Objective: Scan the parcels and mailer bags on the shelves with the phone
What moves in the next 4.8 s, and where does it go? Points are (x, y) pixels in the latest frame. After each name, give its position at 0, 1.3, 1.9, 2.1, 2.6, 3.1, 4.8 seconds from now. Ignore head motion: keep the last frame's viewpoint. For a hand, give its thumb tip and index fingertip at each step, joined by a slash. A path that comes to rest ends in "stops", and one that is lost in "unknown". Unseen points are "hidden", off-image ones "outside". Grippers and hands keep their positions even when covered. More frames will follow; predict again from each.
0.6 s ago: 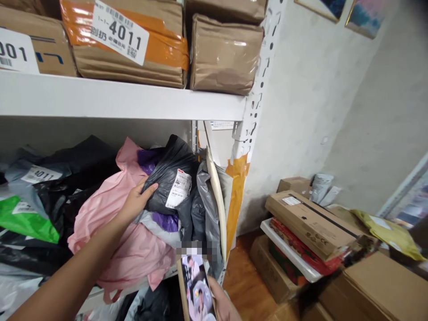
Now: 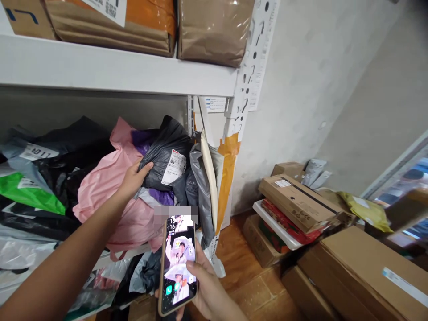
smartphone: (178, 263) (175, 265) (167, 213) (171, 205) (172, 206) (174, 208) (181, 214)
small black mailer bag: (167, 159) (168, 158) (168, 149) (169, 144) (168, 144) (168, 146) (170, 166)
left hand: (154, 163)/(154, 161) (153, 164)/(153, 160) (151, 166)/(153, 164) (151, 165)/(154, 164) (151, 165)/(153, 164) (151, 165)/(153, 163) (192, 166)/(191, 147)
right hand: (186, 263)/(179, 235) (180, 273)/(176, 240) (186, 210)/(176, 193) (191, 201)/(178, 185) unknown

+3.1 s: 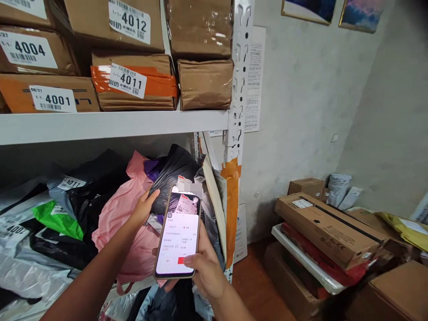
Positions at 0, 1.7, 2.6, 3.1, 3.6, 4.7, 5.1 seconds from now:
smartphone: (179, 234) (188, 241) (219, 254) (210, 241) hidden (176, 241) (177, 239)
small black mailer bag: (174, 174) (176, 191) (181, 215) (181, 215) hidden hidden hidden
dark gray mailer bag: hidden hidden (200, 204) (201, 203) (173, 221) (158, 217) (157, 216)
left hand: (160, 190)/(162, 187) (198, 190)/(197, 170) (201, 192)/(201, 192) (203, 192)/(204, 189) (179, 190)/(174, 195) (154, 199)/(153, 201) (155, 200)/(153, 201)
right hand: (181, 261)/(184, 212) (179, 250)/(181, 245) (206, 269)/(208, 265) (198, 257)/(201, 235) unknown

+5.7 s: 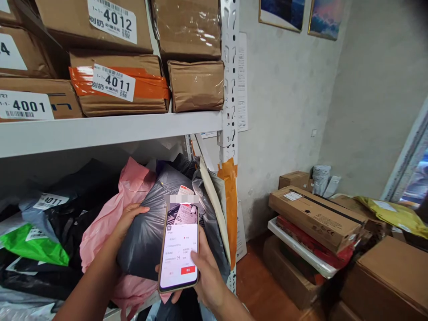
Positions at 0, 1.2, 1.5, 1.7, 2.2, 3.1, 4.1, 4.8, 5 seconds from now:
smartphone: (180, 244) (240, 272) (241, 263) (243, 257) (245, 243) (233, 282) (217, 242) (227, 250) (224, 264)
dark gray mailer bag: (154, 225) (163, 230) (177, 223) (180, 228) (185, 234) (185, 234) hidden hidden hidden
dark gray mailer bag: hidden (200, 232) (200, 232) (200, 232) (199, 225) (199, 227) (178, 234) (188, 235) (183, 235)
left hand: (150, 209)/(148, 210) (152, 206)/(151, 204) (176, 183)/(179, 188) (187, 182)/(186, 185) (200, 180)/(200, 181) (208, 208)/(201, 195) (163, 212)/(164, 206) (186, 221)/(179, 224) (166, 214)/(159, 221)
right hand: (189, 250)/(185, 222) (273, 313)/(238, 242) unknown

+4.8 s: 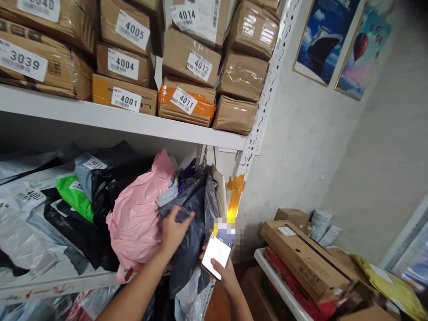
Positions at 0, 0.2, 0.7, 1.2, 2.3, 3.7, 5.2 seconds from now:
smartphone: (218, 251) (212, 261) (196, 301) (179, 307) (182, 310) outside (221, 279)
dark gray mailer bag: (187, 227) (183, 226) (178, 220) (177, 208) (176, 209) (170, 213) (187, 228)
left hand: (191, 214)/(184, 215) (176, 203)/(167, 207) (168, 187)/(159, 189) (167, 188)/(170, 183) (168, 187)/(170, 182) (166, 186)/(170, 180) (192, 213)/(197, 201)
right hand: (210, 257)/(207, 249) (207, 271)/(206, 252) (207, 314)/(195, 275) (200, 314)/(181, 277) (207, 315)/(190, 279) outside/(238, 309) (215, 278)/(210, 268)

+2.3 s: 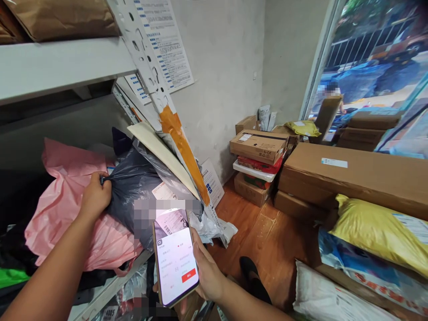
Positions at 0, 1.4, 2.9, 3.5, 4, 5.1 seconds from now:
smartphone: (175, 256) (224, 221) (206, 207) (204, 208) (194, 181) (191, 233)
dark gray mailer bag: (137, 192) (135, 199) (154, 199) (158, 195) (163, 208) hidden
light gray mailer bag: (171, 178) (171, 178) (171, 178) (167, 177) (165, 184) (139, 183)
left hand: (109, 181)/(109, 174) (105, 181)/(106, 172) (151, 184)/(148, 171) (149, 162)/(137, 159) (141, 165)/(144, 169) (119, 201)/(119, 209)
right hand: (194, 242)/(176, 230) (222, 238)/(226, 212) (200, 210)/(197, 206) (197, 216)/(192, 208) (192, 186)/(183, 179) (199, 235)/(186, 217)

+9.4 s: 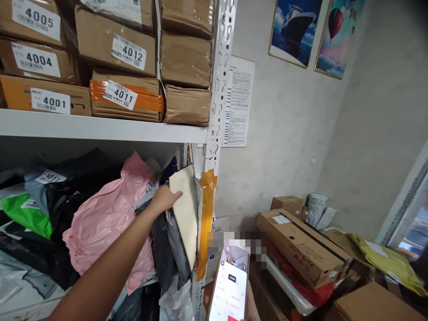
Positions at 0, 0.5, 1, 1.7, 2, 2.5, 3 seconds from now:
smartphone: hidden (184, 266) (182, 234) (184, 234) (185, 233) (189, 239) (191, 243)
cream padded envelope: (187, 212) (162, 213) (162, 215) (161, 212) (162, 211) (163, 207) (164, 208)
left hand: (179, 193)/(177, 189) (149, 220)/(142, 210) stops

